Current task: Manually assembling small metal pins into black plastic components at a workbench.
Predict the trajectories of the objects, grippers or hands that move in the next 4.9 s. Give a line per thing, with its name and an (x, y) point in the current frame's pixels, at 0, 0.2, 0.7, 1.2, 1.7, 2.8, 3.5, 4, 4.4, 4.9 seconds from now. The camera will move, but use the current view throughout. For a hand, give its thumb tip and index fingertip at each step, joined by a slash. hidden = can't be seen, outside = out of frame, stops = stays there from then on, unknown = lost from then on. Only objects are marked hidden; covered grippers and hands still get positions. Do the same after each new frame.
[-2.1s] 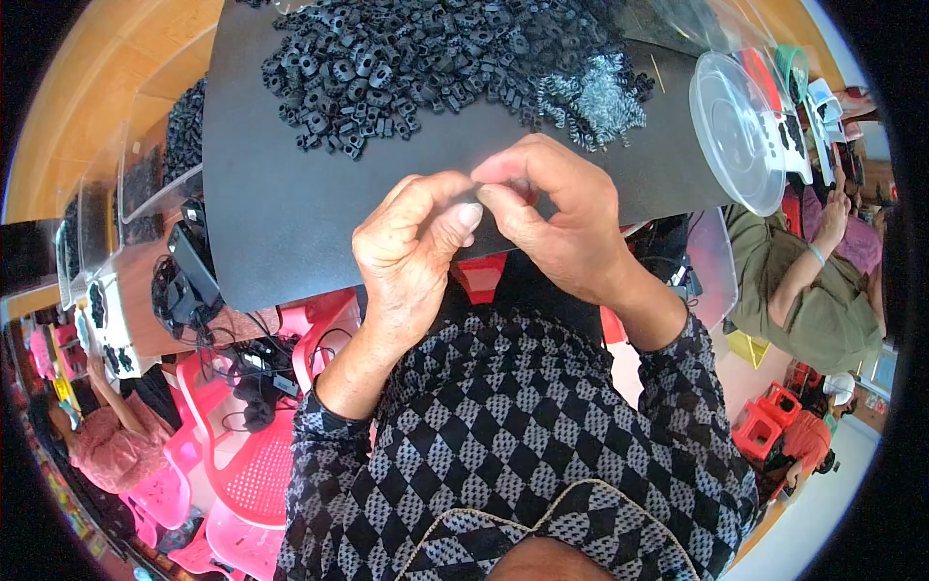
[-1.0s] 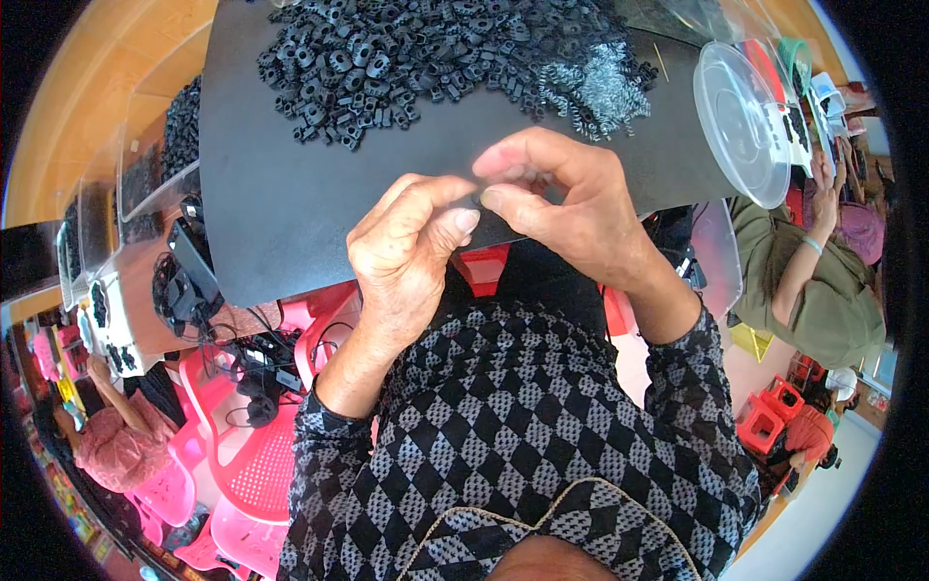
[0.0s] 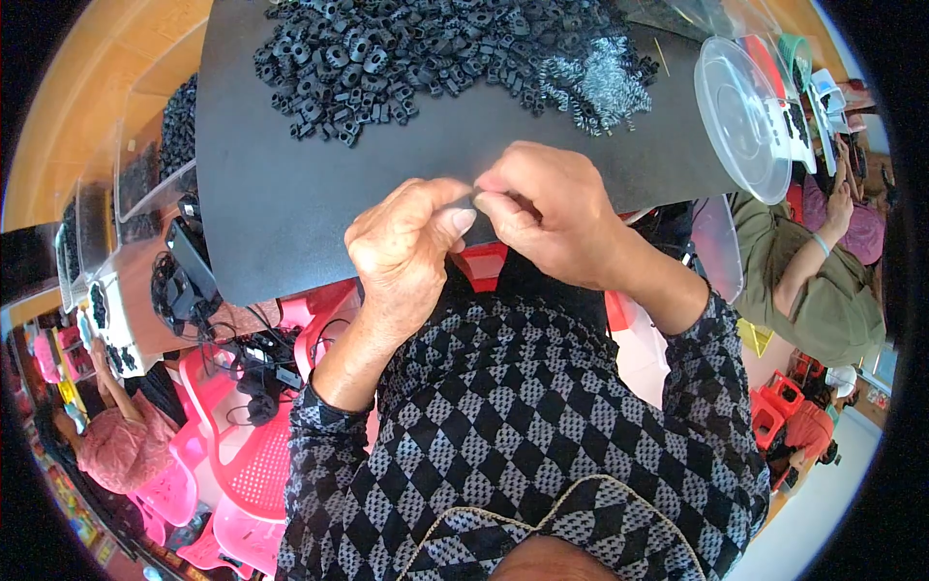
black plastic cord lock housing: (463, 203) (466, 198) (463, 183) (463, 182) (465, 174) (464, 191) (458, 194) (454, 191) (469, 198) (473, 207)
small black plastic plunger: hidden hidden hidden hidden (482, 165) (477, 180) (472, 186) (467, 180) (483, 189) (489, 194)
left hand: (465, 210)/(463, 194) (473, 205)/(465, 187) (469, 189)/(461, 174) (471, 187)/(459, 172) (468, 181)/(459, 163) (473, 194)/(461, 179) (470, 202)/(456, 189) (466, 202)/(452, 187) (480, 207)/(468, 192) (478, 218)/(475, 189)
right hand: (484, 200)/(495, 191) (490, 194)/(505, 187) (483, 181)/(486, 166) (486, 177)/(496, 163) (495, 171)/(493, 158) (489, 188)/(499, 177) (486, 183)/(474, 161) (484, 184)/(479, 167) (497, 185)/(483, 153) (500, 195)/(494, 169)

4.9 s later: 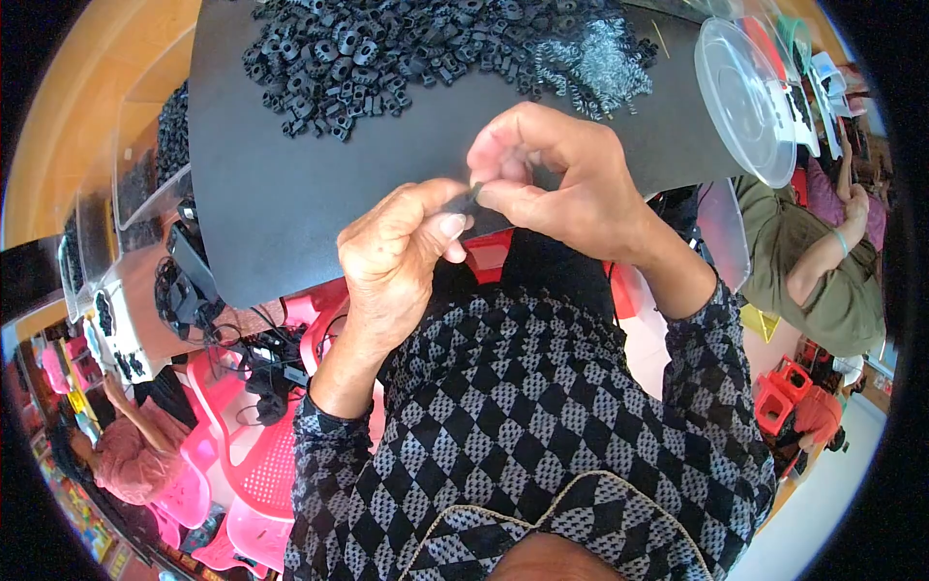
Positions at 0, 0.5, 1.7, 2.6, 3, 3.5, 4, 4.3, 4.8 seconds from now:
black plastic cord lock housing: (459, 205) (470, 195) (441, 180) (428, 189) (439, 192) (434, 198) (421, 198) stops
small black plastic plunger: (475, 190) (484, 185) (457, 152) (442, 177) (451, 179) (447, 186) (433, 187) (434, 190) hidden
left hand: (464, 216)/(460, 185) (465, 201)/(472, 180) (444, 189)/(443, 167) (434, 195)/(427, 174) (442, 200)/(436, 180) (441, 209)/(434, 182) (430, 207)/(421, 184) (429, 209)/(425, 191) (430, 213)/(424, 193)
right hand: (488, 191)/(479, 163) (498, 189)/(504, 172) (471, 156)/(463, 145) (459, 179)/(448, 167) (472, 183)/(459, 168) (464, 181)/(466, 177) (450, 184)/(447, 168) (448, 184)/(442, 167) (448, 188)/(435, 167)

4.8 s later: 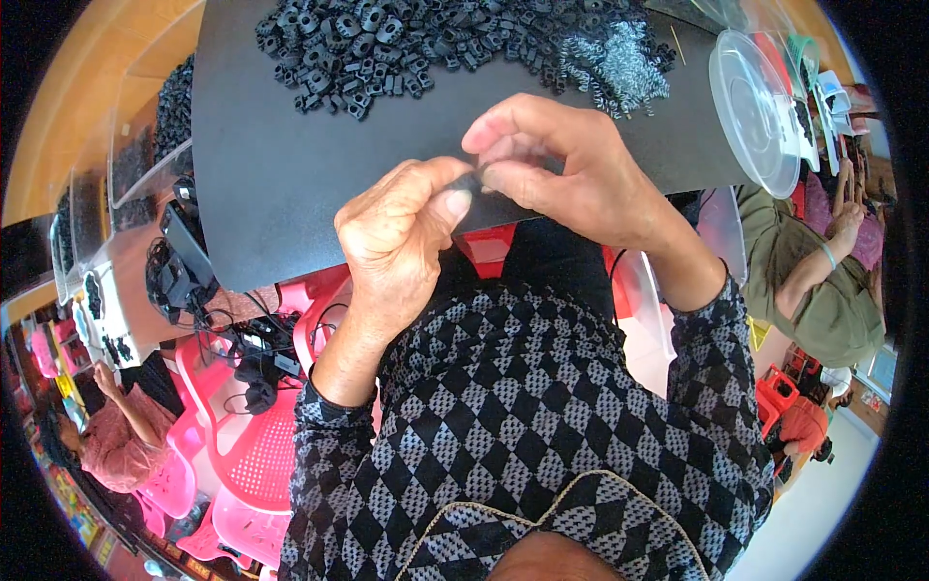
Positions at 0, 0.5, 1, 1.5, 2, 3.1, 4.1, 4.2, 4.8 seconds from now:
black plastic cord lock housing: (464, 183) (476, 186) (480, 189) (491, 178) (475, 181) (472, 155) (489, 173) (491, 169) (689, 126)
left hand: (474, 193)/(468, 171) (468, 194)/(474, 171) (473, 198)/(477, 175) (474, 187)/(484, 161) (480, 194)/(478, 171) (469, 165)/(473, 140) (499, 190)/(490, 161) (504, 187)/(495, 157) (611, 147)/(604, 132)
right hand: (497, 168)/(484, 144) (507, 182)/(493, 163) (507, 186)/(493, 163) (513, 173)/(497, 149) (506, 179)/(499, 141) (486, 177)/(472, 95) (494, 198)/(490, 149) (498, 194)/(489, 140) (666, 140)/(708, 86)

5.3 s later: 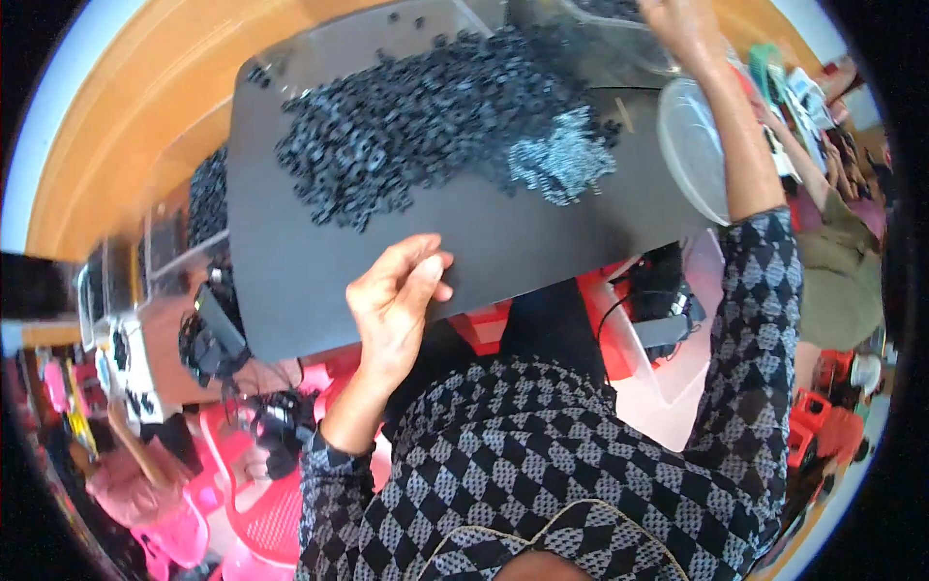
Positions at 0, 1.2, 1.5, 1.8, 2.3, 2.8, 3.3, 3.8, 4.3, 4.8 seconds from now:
black plastic cord lock housing: hidden hidden hidden (432, 194) (422, 197) (439, 200) (448, 224) (431, 229) (409, 230) (409, 235)
left hand: (422, 261)/(422, 243) (415, 188)/(405, 174) (426, 188)/(419, 172) (429, 207)/(428, 189) (423, 210)/(413, 190) (437, 213)/(428, 198) (446, 228)/(446, 222) (430, 233)/(428, 225) (407, 236)/(408, 228) (407, 241)/(405, 229)
right hand: outside (482, 179)/(467, 166) (484, 181)/(472, 166) (475, 191)/(470, 174) (456, 198)/(462, 192) (477, 206)/(476, 196) (532, 188)/(530, 175) (496, 177)/(497, 169) (463, 186)/(457, 174) (485, 240)/(482, 233)

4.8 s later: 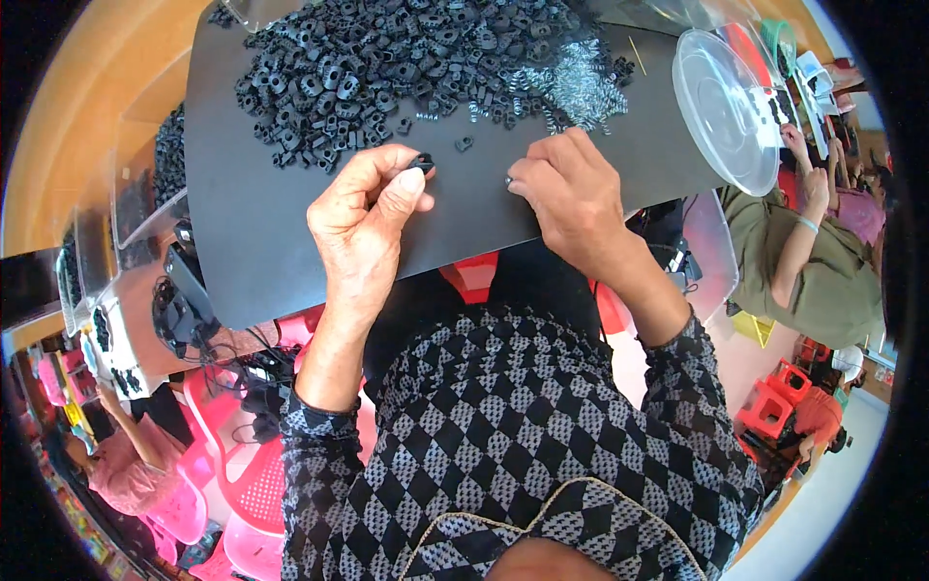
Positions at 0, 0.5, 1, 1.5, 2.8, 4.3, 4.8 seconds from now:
black plastic cord lock housing: (420, 164) (435, 189) (431, 194) hidden hidden (418, 213) (413, 217)
small metal spring: (509, 180) (448, 182) hidden hidden hidden hidden hidden
left hand: (417, 173)/(415, 154) (430, 200)/(432, 177) (423, 199)/(427, 183) (427, 209)/(428, 190) unknown
right hand: (525, 182)/(524, 172) (473, 173)/(460, 157) (456, 184)/(440, 158) (463, 233)/(443, 191) (440, 190)/(426, 173) (447, 196)/(444, 192) (435, 208)/(436, 202)

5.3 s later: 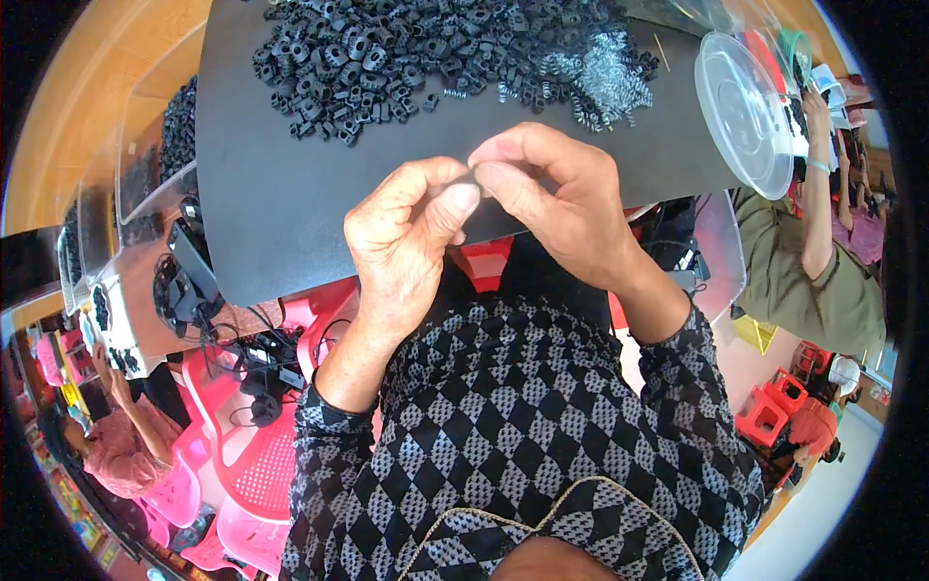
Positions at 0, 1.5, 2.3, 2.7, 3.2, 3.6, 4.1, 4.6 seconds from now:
small black plastic plunger: (472, 170) (484, 177) (488, 184) hidden hidden hidden hidden hidden
left hand: (473, 191)/(466, 171) (473, 199)/(467, 178) (476, 196)/(473, 183) (472, 187)/(465, 170) (462, 178)/(458, 165) (448, 183)/(447, 171) (442, 181)/(444, 168) (451, 186)/(459, 193)
right hand: (488, 172)/(487, 165) (498, 182)/(485, 163) (497, 207)/(509, 200) (497, 205)/(498, 181) (474, 208)/(466, 127) (461, 204)/(453, 112) (458, 190)/(458, 115) (462, 205)/(448, 153)

